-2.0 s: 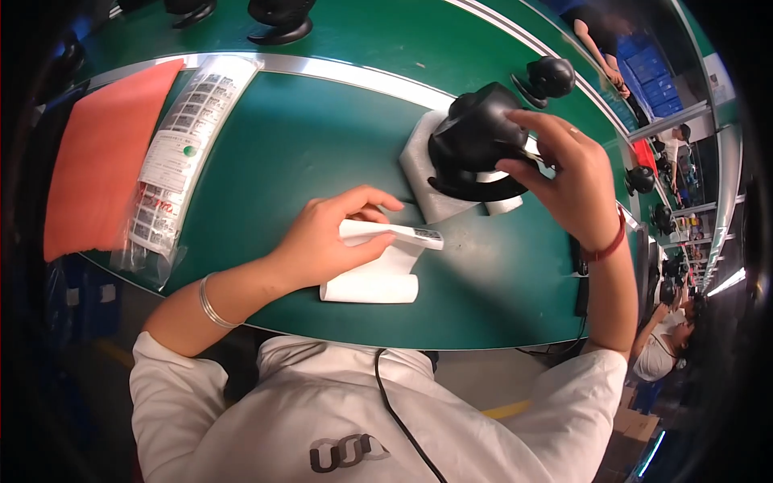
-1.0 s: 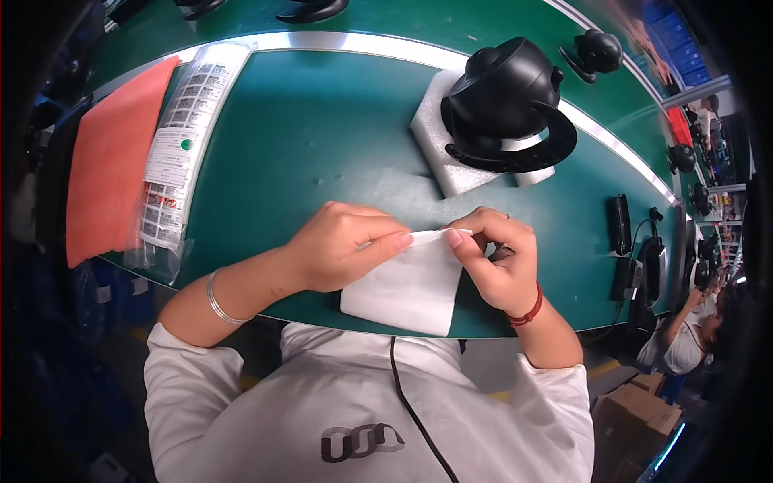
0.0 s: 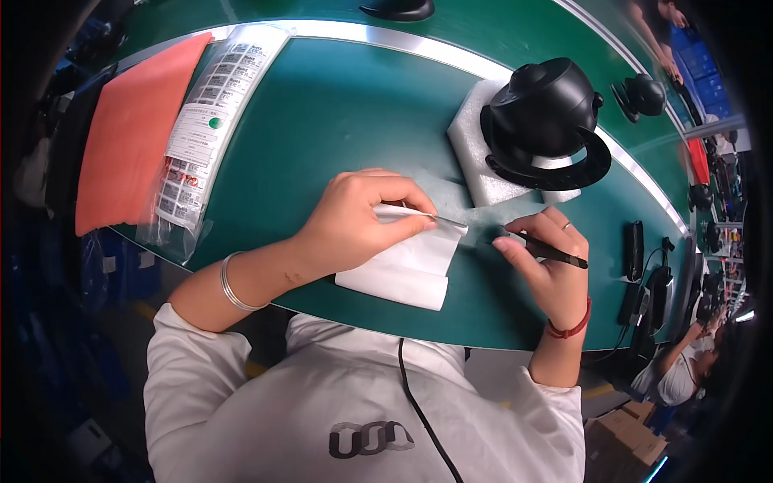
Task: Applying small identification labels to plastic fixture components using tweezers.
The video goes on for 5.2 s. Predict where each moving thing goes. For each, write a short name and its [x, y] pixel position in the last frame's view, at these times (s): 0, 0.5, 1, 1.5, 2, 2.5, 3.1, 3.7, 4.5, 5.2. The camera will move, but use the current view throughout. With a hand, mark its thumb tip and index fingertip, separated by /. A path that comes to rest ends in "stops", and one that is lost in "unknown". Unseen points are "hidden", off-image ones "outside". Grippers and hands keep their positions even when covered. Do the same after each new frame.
black round plastic fixture: [545, 123] [545, 123] [545, 123] [545, 123] [545, 123] [545, 123] [545, 123] [545, 123] [659, 126] [668, 130]
black round plastic fixture: [399, 7] [399, 7] [399, 7] [399, 7] [399, 7] [399, 7] [399, 7] [399, 7] [399, 7] [614, 68]
curled white label backing sheet: [405, 258] [404, 251] [400, 268] [414, 259] [403, 260] [402, 260] [402, 260] [404, 251] [421, 192] [338, 99]
black tweezers: [543, 249] [556, 255] [505, 297] [554, 271] [537, 253] [530, 245] [545, 216] hidden hidden hidden
small silver label: hidden [444, 209] [450, 232] [485, 214] [511, 182] hidden hidden hidden hidden hidden
left hand: [425, 224]/[427, 215] [418, 211]/[432, 201] [421, 230]/[434, 221] [417, 225]/[435, 212] [413, 229]/[426, 209] [410, 230]/[422, 211] [412, 231]/[424, 212] [417, 224]/[423, 206] [386, 162]/[399, 154] [395, 159]/[383, 118]
right hand: [502, 242]/[518, 233] [516, 251]/[534, 219] [470, 270]/[476, 254] [516, 253]/[523, 245] [522, 223]/[530, 216] [513, 210]/[520, 200] [528, 210]/[537, 197] [616, 208]/[619, 194] [638, 139]/[638, 127] [601, 111]/[603, 100]

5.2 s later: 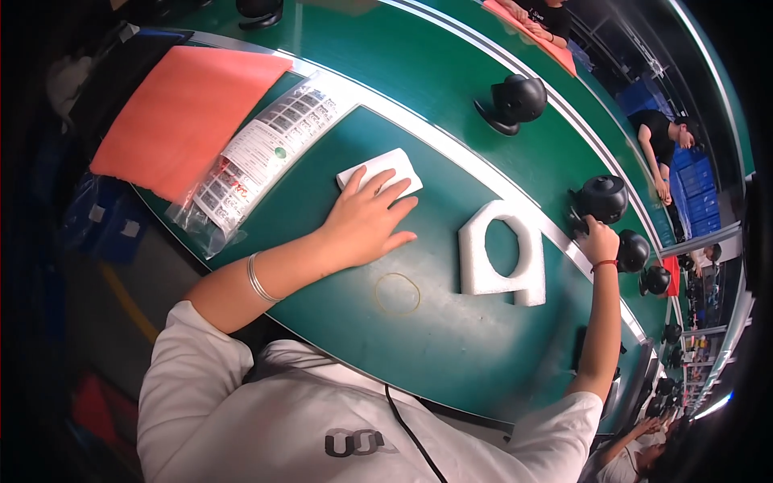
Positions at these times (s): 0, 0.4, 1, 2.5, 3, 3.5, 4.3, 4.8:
black round plastic fixture: [599, 200] [562, 228] [521, 247] stops
black round plastic fixture: [513, 103] [513, 103] [513, 103] [488, 137] [382, 147] stops
curled white label backing sheet: [382, 174] [378, 169] [372, 170] [363, 143] [319, 155] [319, 155] [324, 328] [539, 469]
black tweezers: hidden hidden [539, 165] hidden [554, 160] hidden hidden hidden
clear bag of label sheets: [260, 155] [260, 155] [260, 155] [260, 155] [260, 155] [257, 158] [261, 153] [236, 164]
left hand: [408, 237]/[410, 202] [398, 235]/[404, 201] [397, 236]/[402, 198] [367, 172]/[367, 121] [183, 232]/[180, 241] [213, 220]/[204, 214] [209, 208]/[216, 192] [154, 230]/[154, 223]
right hand: [583, 230]/[587, 221] [582, 274]/[592, 258] [537, 168]/[540, 156] [516, 157]/[509, 151] [539, 171]/[529, 163] [493, 308]/[488, 296] [362, 341]/[355, 326] [534, 479]/[529, 477]

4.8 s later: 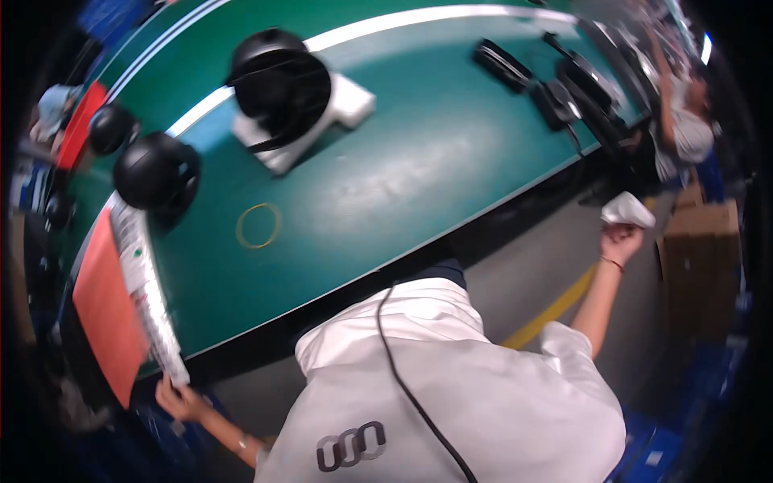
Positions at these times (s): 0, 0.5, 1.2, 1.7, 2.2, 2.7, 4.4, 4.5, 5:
sheet of printed RoHS labels: hidden [152, 454] [244, 332] [282, 223] [264, 217] [321, 224] [324, 230] [325, 229] hidden
clear bag of label sheets: [143, 284] [144, 265] stops
left hand: [169, 373]/[164, 370] outside [293, 370]/[286, 397] [344, 325]/[343, 304] [260, 198]/[249, 151] [286, 190]/[294, 182] [303, 203]/[271, 149] [303, 203]/[272, 148] unknown
right hand: [635, 224]/[629, 227] [562, 199]/[553, 196] [424, 227]/[379, 206] [303, 243]/[264, 176] [304, 232]/[260, 158] [328, 189]/[324, 170] [372, 141]/[350, 141] [371, 139]/[349, 139] [360, 142]/[345, 141]

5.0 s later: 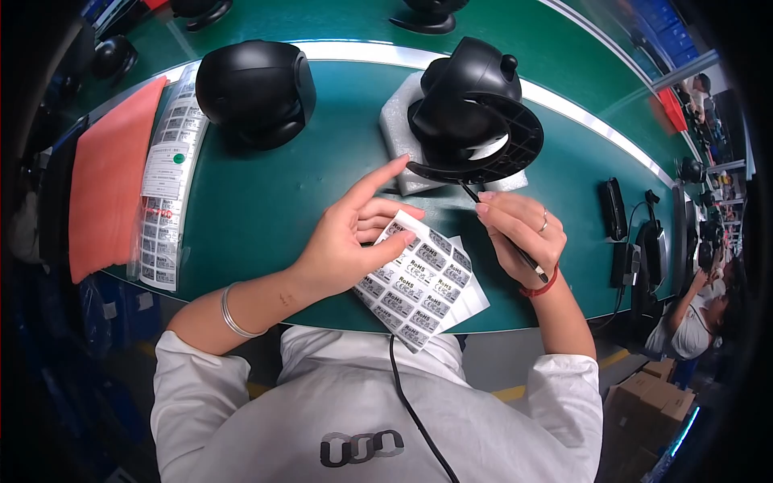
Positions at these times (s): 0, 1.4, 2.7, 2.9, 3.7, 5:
black round plastic fixture: [473, 111] [493, 113] [647, 101] stops
black round plastic fixture: [428, 12] [428, 12] [533, 26] [542, 51] [472, 120] [476, 121]
black tweezers: [505, 232] [511, 145] [513, 54] [545, 49] [550, 129] [505, 264]
sheet of printed RoHS labels: hidden [414, 286] [409, 282] [411, 283] [425, 278] [413, 256]
right hand: [488, 213]/[484, 209] [491, 149]/[508, 114] [532, 65]/[530, 58] [541, 61]/[551, 61] [514, 132]/[526, 93] [466, 282]/[471, 229]

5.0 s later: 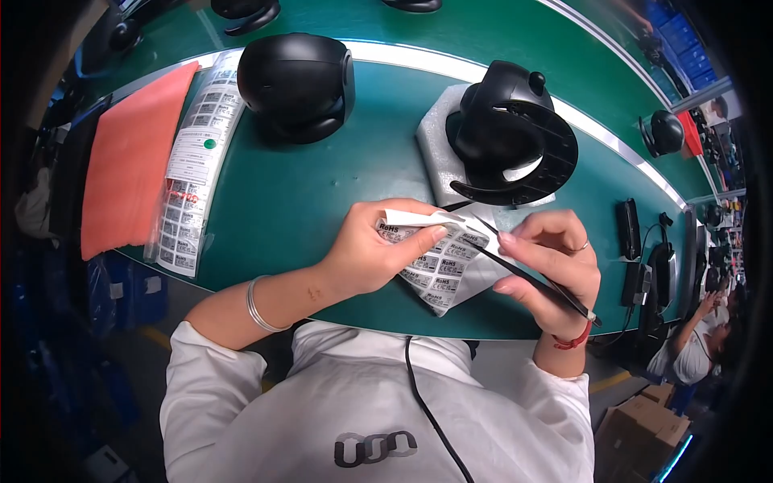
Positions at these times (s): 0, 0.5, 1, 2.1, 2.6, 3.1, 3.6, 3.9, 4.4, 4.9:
black round plastic fixture: [511, 134] [511, 134] [511, 134] [511, 134] [511, 134] [511, 134] [511, 134] [511, 134] [508, 136] [551, 28]
black tweezers: [531, 273] [571, 262] [538, 266] [539, 268] [541, 259] [545, 247] [557, 227] [530, 257] hidden hidden
small silver label: hidden [488, 221] [498, 199] hidden [497, 198] [491, 198] hidden hidden hidden hidden
left hand: [439, 241]/[447, 222] [446, 254]/[465, 198] [444, 253]/[447, 175] [443, 260]/[452, 180] [445, 257]/[455, 180] [446, 257]/[452, 180] [443, 258]/[455, 179] [445, 259]/[457, 181] [445, 256]/[444, 175] [442, 256]/[446, 175]
right hand: [492, 288]/[503, 237] [526, 249]/[528, 231] [527, 257]/[518, 234] [511, 256]/[519, 246] [523, 239]/[518, 227] [518, 226]/[518, 224] [525, 224]/[525, 210] [503, 227]/[505, 217] [552, 166]/[560, 123] [551, 64]/[547, 55]

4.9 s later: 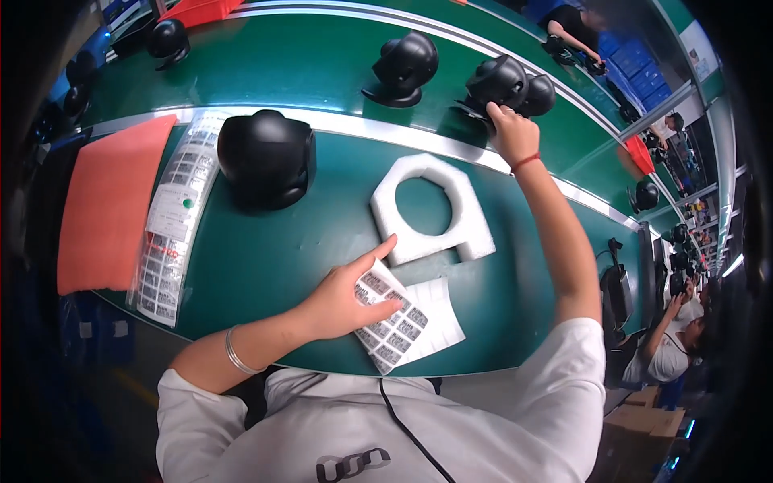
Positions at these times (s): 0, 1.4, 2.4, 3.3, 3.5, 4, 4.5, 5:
black round plastic fixture: [496, 86] [539, 153] stops
black round plastic fixture: [402, 68] [450, 189] [392, 190] stops
black round plastic fixture: [537, 94] [537, 94] [506, 118] [527, 224] stops
black tweezers: hidden [511, 202] [480, 151] [460, 320] [464, 314] [479, 311] [461, 321] [417, 308]
sheet of printed RoHS labels: [399, 316] [397, 310] [394, 308] [390, 316] [390, 315] [362, 309] [357, 310] [351, 310]
small silver label: hidden hidden hidden hidden hidden [389, 282] [386, 285] [374, 243]
left hand: [395, 308]/[396, 237] [396, 293]/[392, 284] [398, 306]/[397, 292] [394, 306]/[389, 297] [389, 304]/[387, 291] [352, 293]/[353, 275] [349, 297]/[356, 244] [339, 299]/[343, 222]
right hand: [496, 120]/[491, 113] [485, 214]/[497, 195] [480, 155]/[495, 151] [423, 304]/[432, 303] [431, 300]/[437, 295] [443, 339]/[455, 298] [428, 316]/[432, 306] [407, 305]/[402, 278]

